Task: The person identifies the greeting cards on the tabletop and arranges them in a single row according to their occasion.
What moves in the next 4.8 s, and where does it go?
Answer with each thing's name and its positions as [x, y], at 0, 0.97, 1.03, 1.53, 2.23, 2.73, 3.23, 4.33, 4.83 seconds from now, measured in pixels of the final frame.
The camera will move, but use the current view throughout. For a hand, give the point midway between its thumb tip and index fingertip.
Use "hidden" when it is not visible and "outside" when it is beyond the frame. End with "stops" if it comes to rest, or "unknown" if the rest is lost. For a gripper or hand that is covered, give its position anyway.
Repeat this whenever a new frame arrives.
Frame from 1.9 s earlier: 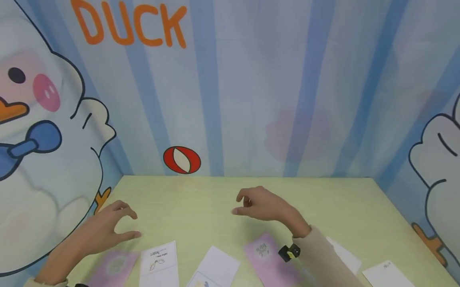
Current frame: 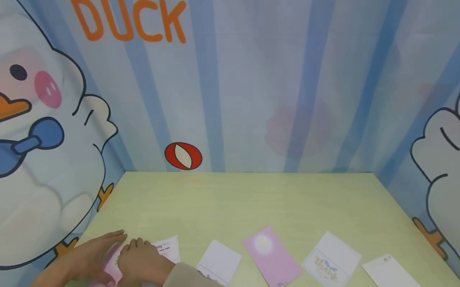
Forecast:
pink greeting card: [111, 266] [113, 266] [113, 266] [113, 265] [115, 257] [133, 232] [154, 210] [172, 195] [173, 196]
left hand: [132, 248] [132, 252] [132, 252] [127, 252] [123, 235] [133, 215] [150, 201] [166, 188] [167, 189]
right hand: [128, 256] [128, 260] [129, 260] [130, 255] [138, 241] [156, 223] [174, 201] [189, 190] [189, 189]

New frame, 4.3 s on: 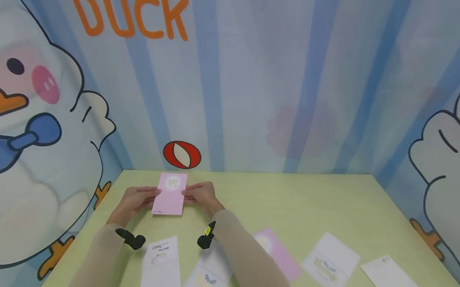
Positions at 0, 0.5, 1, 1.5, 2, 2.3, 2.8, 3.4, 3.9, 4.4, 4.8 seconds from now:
left hand: [164, 187] [165, 188] [164, 189] [164, 190] [163, 189] [164, 186] [183, 179] [218, 199] [240, 217] [255, 232] [260, 240]
right hand: [187, 189] [187, 189] [186, 189] [186, 190] [185, 191] [185, 191] [194, 183] [223, 193] [248, 210] [258, 227] [261, 236]

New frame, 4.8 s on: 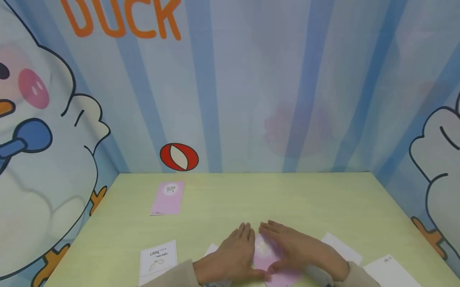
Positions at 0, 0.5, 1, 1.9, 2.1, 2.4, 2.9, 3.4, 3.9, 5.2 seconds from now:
pink greeting card: [270, 258] [268, 259] [268, 259] [275, 257] [270, 246] [262, 237] [247, 222] [230, 208] [213, 195] [198, 194]
left hand: [260, 243] [260, 247] [260, 247] [257, 242] [251, 238] [247, 226] [235, 210] [219, 197] [203, 188] [191, 188]
right hand: [261, 239] [261, 241] [260, 241] [270, 226] [270, 223] [271, 223] [260, 212] [243, 199] [227, 187] [212, 188]

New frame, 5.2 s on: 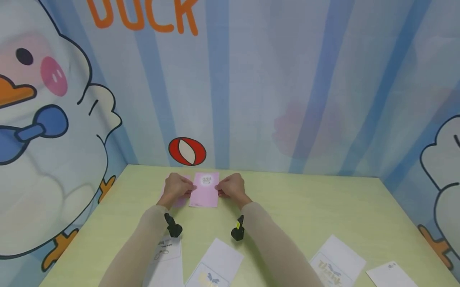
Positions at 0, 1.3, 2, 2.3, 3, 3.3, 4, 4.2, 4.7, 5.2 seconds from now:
left hand: [197, 184] [196, 185] [190, 184] [184, 197] [171, 224] [171, 240] [169, 246] stops
right hand: [217, 184] [217, 186] [209, 186] [202, 190] [184, 219] [178, 234] [174, 244] stops

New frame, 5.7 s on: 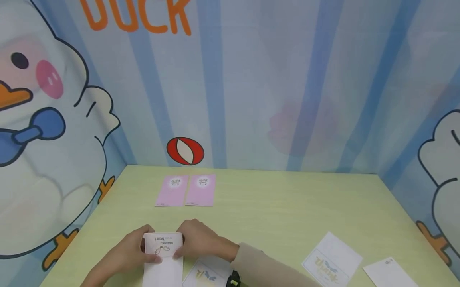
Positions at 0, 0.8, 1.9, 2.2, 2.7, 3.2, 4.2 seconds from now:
white card with rings drawing: [163, 261] [173, 221] [219, 187] [225, 182] [230, 185] [231, 188] [230, 190]
left hand: [164, 241] [169, 209] [209, 180] [216, 177] [220, 179] [221, 183] [220, 185]
right hand: [180, 245] [191, 214] [231, 180] [237, 176] [240, 178] [241, 183] [240, 185]

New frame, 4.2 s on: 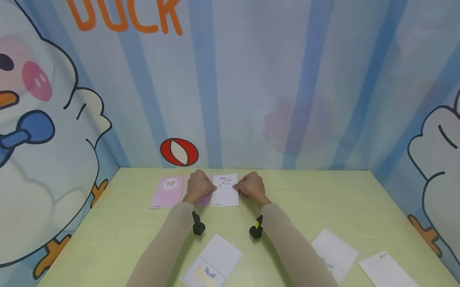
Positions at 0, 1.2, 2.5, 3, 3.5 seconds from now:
left hand: [215, 185] [247, 183] [330, 240] [353, 263] [371, 269]
right hand: [235, 184] [266, 180] [337, 224] [363, 243] [366, 256]

